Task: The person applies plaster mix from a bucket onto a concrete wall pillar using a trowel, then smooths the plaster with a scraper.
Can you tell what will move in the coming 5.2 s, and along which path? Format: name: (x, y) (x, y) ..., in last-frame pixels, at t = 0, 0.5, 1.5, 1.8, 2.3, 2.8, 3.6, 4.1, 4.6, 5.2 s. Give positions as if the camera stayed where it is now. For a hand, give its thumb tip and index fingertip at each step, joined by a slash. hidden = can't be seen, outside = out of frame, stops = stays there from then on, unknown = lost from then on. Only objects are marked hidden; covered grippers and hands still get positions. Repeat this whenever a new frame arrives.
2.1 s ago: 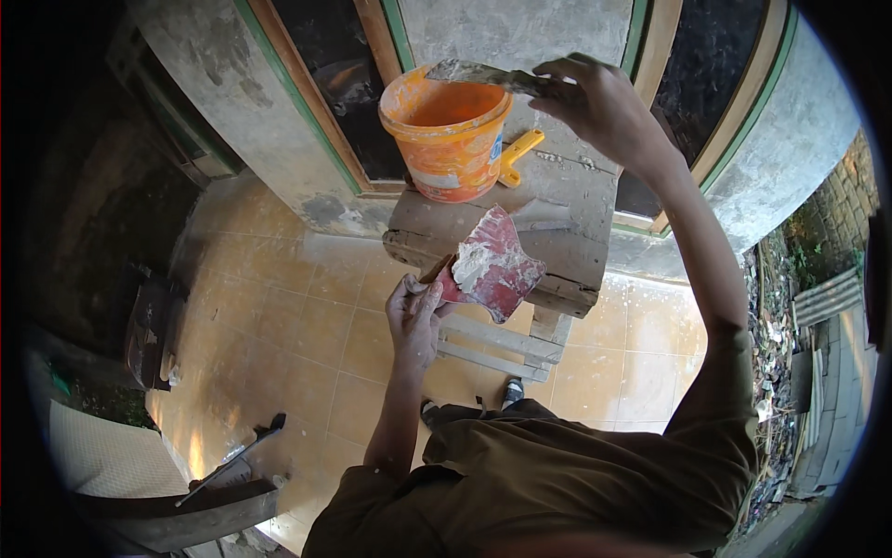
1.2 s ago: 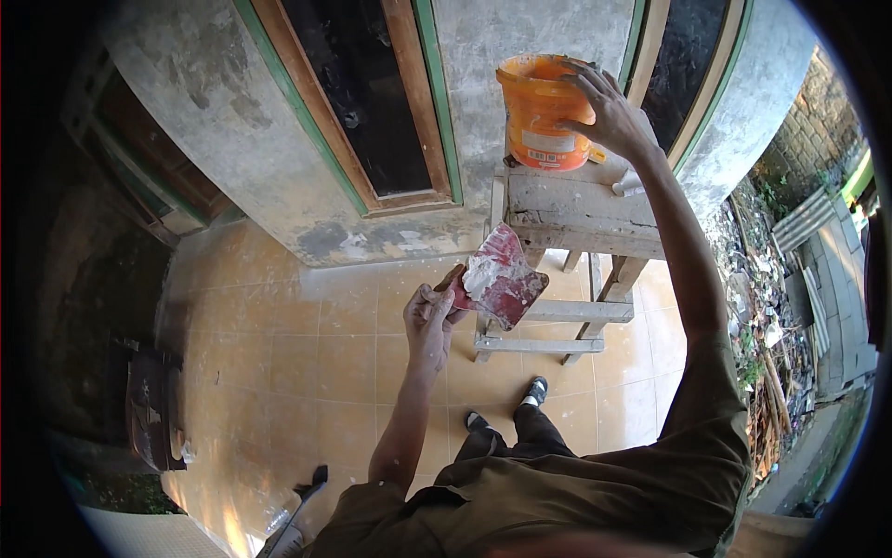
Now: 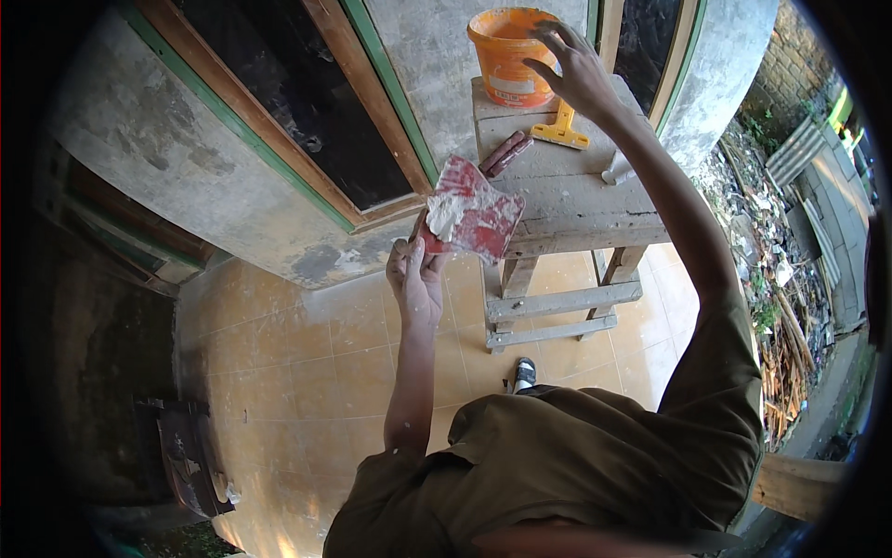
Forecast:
red plastic plaster scraper: (470, 212) (547, 153) (655, 132) (653, 133) (672, 147) (687, 155) (687, 157) (681, 179) (682, 215) (684, 216)
left hand: (417, 241)/(415, 251) (489, 156)/(492, 158) (425, 183)/(430, 184) (448, 130)/(446, 135) (480, 75)/(484, 73) (504, 83)/(504, 77) outside (489, 87)/(498, 80) (455, 146)/(467, 141) (471, 146)/(477, 145)
right hand: (534, 66)/(531, 38) (583, 172)/(566, 170) (682, 151)/(672, 143) (683, 156)/(674, 149) (695, 172)/(686, 166) (706, 178)/(696, 175) (710, 175)/(698, 173) (709, 190)/(698, 188) (707, 227)/(696, 226) (705, 228)/(698, 227)

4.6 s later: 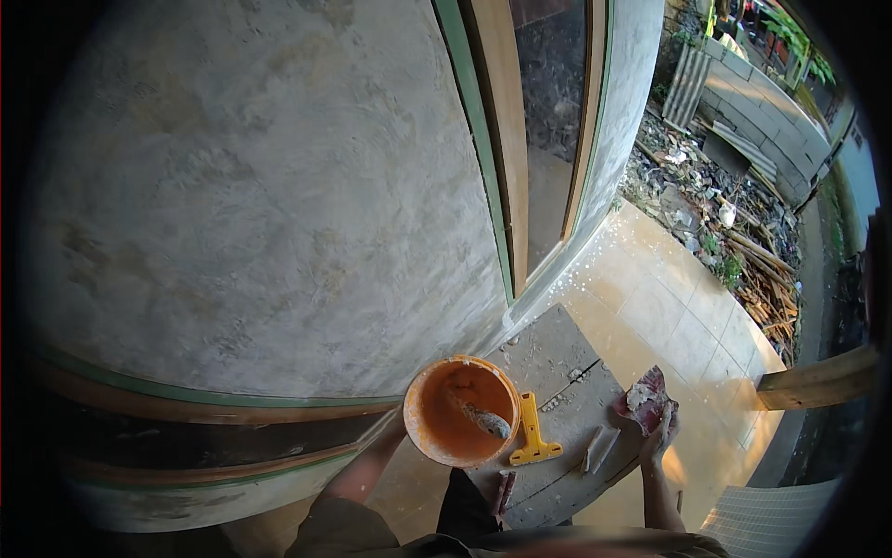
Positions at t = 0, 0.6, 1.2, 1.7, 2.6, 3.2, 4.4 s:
red plastic plaster scraper: (644, 400) (643, 368) hidden hidden hidden hidden outside
left hand: (416, 408)/(421, 395) (425, 393)/(428, 382) (93, 378)/(89, 364) unknown
right hand: (668, 405)/(658, 404) (665, 374)/(658, 368) unknown

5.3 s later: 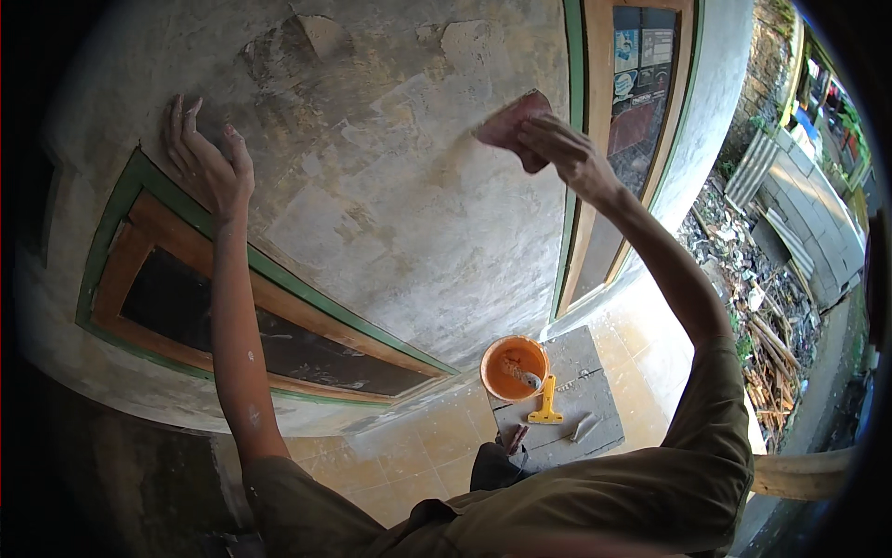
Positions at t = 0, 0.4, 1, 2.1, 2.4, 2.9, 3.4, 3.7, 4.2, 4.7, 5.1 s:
red plastic plaster scraper: (517, 127) (524, 64) (538, 143) (527, 135) outside (550, 190) outside (540, 198) (532, 172) (521, 141) (528, 91)
left hand: (229, 119)/(198, 94) (223, 130)/(195, 100) (220, 130)/(196, 96) stops
right hand: (542, 146)/(519, 130) (534, 103)/(525, 68) (562, 152)/(550, 147) (559, 131)/(540, 131) (552, 12)/outside (565, 191)/(552, 189) (545, 17)/outside (553, 218)/(535, 204) outside (549, 156)/(526, 145) (555, 126)/(529, 93)

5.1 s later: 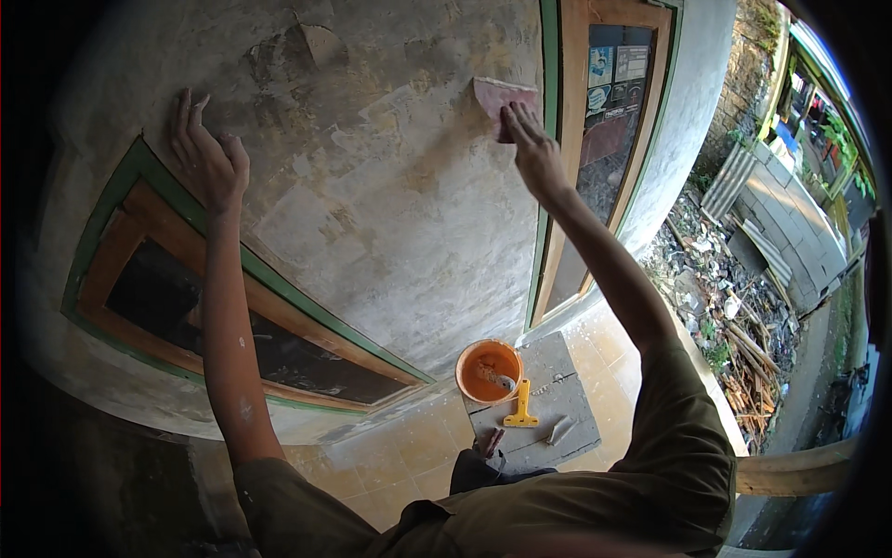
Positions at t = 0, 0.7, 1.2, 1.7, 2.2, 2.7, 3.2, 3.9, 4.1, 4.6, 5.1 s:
red plastic plaster scraper: (505, 103) (473, 16) (512, 171) (520, 43) (520, 193) outside (398, 29) (432, 117) (391, 27) outside (398, 24)
left hand: (218, 130)/(206, 91) (218, 130)/(207, 92) (219, 126)/(206, 88) (216, 134)/(203, 95) (222, 124)/(210, 85) (222, 133)/(207, 94) (224, 135)/(209, 93) (225, 131)/(211, 89) (225, 130)/(213, 90) outside (390, 64)/(394, 62)
right hand: (529, 137)/(505, 105) (523, 20)/(487, 7) (536, 182)/(513, 171) (553, 65)/(527, 46) (537, 190)/(528, 192) outside outside (450, 129)/(436, 117) outside outside (416, 52)/(408, 51)

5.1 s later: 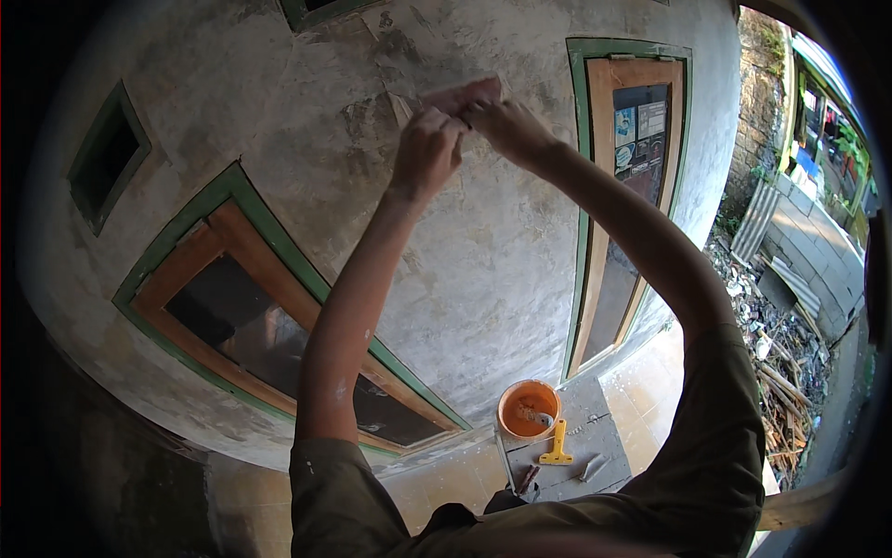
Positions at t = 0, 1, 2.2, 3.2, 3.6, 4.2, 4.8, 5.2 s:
red plastic plaster scraper: (463, 98) outside outside (431, 40) (470, 140) (408, 85) (386, 83) (405, 152)
left hand: (458, 132)/(461, 130) (275, 118)/(258, 84) (281, 113)/(267, 78) (273, 117)/(261, 82) (272, 114)/(263, 81) unknown
right hand: (476, 122)/(470, 120) outside outside (458, 42)/(429, 43) (491, 124)/(463, 135) (406, 99)/(401, 92) (395, 59)/(377, 68) (413, 171)/(398, 161)

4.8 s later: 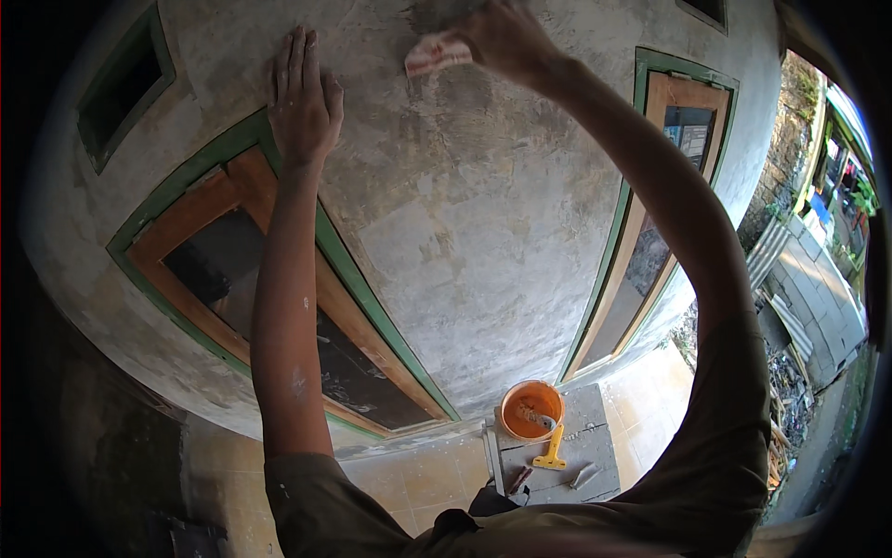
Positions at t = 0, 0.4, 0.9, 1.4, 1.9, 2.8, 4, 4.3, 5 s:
red plastic plaster scraper: (439, 53) (449, 129) (377, 121) (391, 206) (376, 116) (390, 240) (374, 243) (358, 196) (323, 112)
left hand: (327, 71)/(314, 34) (315, 76)/(308, 37) (273, 142)/(251, 107) (290, 151)/(248, 116) unknown
right hand: (453, 30)/(432, 36) (454, 150)/(441, 137) (384, 147)/(364, 130) (396, 213)/(371, 211) (388, 116)/(366, 118) (387, 273)/(381, 247) (391, 252)/(391, 245) (370, 206)/(370, 194) (350, 109)/(343, 109)

